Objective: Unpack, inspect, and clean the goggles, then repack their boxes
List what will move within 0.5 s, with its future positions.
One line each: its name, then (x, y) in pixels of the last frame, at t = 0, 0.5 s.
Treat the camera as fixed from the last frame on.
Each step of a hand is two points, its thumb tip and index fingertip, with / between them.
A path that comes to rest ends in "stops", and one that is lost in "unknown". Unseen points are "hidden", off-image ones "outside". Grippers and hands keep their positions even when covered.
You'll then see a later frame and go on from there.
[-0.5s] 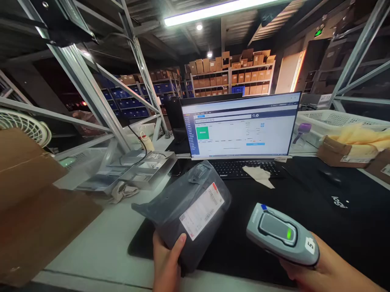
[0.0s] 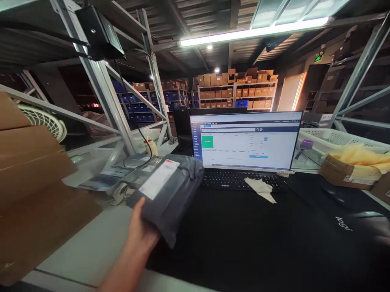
gray plastic mailer bag: (168, 193) (140, 146)
left hand: (149, 197)/(155, 193) (122, 143)/(138, 143)

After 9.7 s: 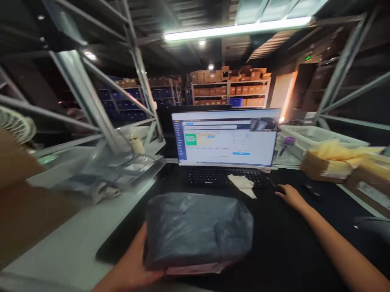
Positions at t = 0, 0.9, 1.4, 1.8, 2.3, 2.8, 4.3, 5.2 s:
gray plastic mailer bag: (198, 231) (190, 242) (181, 248) (184, 239) (198, 239) (198, 237) (187, 249) (198, 237)
black utility knife: (273, 185) (205, 235) (191, 245) (235, 231) (269, 220) (292, 213) stops
small brown cardboard box: hidden hidden hidden hidden (194, 239) (194, 239) (194, 239) (202, 237)
left hand: (160, 274)/(159, 218) (156, 228)/(154, 222) (140, 225)/(145, 234) (145, 220)/(146, 228) (171, 225)/(169, 229) (161, 229)/(170, 224) (195, 192)/(196, 193) outside/(135, 276)
right hand: (276, 193)/(276, 188) (236, 243)/(216, 227) (218, 260)/(180, 249) unknown

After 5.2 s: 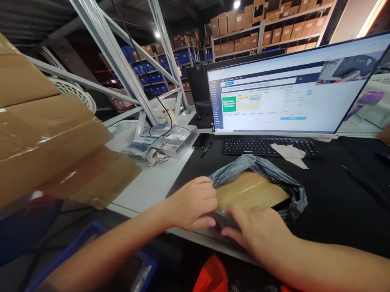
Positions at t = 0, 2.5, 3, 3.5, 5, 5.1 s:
gray plastic mailer bag: (256, 195) (225, 219) (239, 221) stops
black utility knife: (364, 187) (364, 187) (362, 177) (383, 169) hidden (289, 165)
small brown cardboard box: (251, 195) (210, 188) (205, 180) (221, 185) (230, 182) (232, 182)
left hand: (218, 227)/(209, 215) (200, 205)/(202, 190) unknown
right hand: (222, 226)/(235, 223) (277, 241)/(256, 199) (367, 184)/(375, 179) (370, 171)/(367, 165) unknown

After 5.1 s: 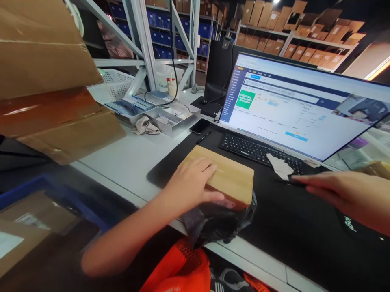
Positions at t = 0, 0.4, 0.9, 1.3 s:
black utility knife: (294, 181) (244, 156) (250, 155) (256, 154)
small brown cardboard box: (219, 178) (213, 177) (207, 180) (197, 185)
left hand: (223, 195)/(217, 169) (222, 181)/(215, 174) (222, 168)/(211, 177) (200, 212)/(203, 193)
right hand: (307, 185)/(305, 172) (232, 167)/(234, 156) (235, 168)/(233, 157) (237, 167)/(234, 157)

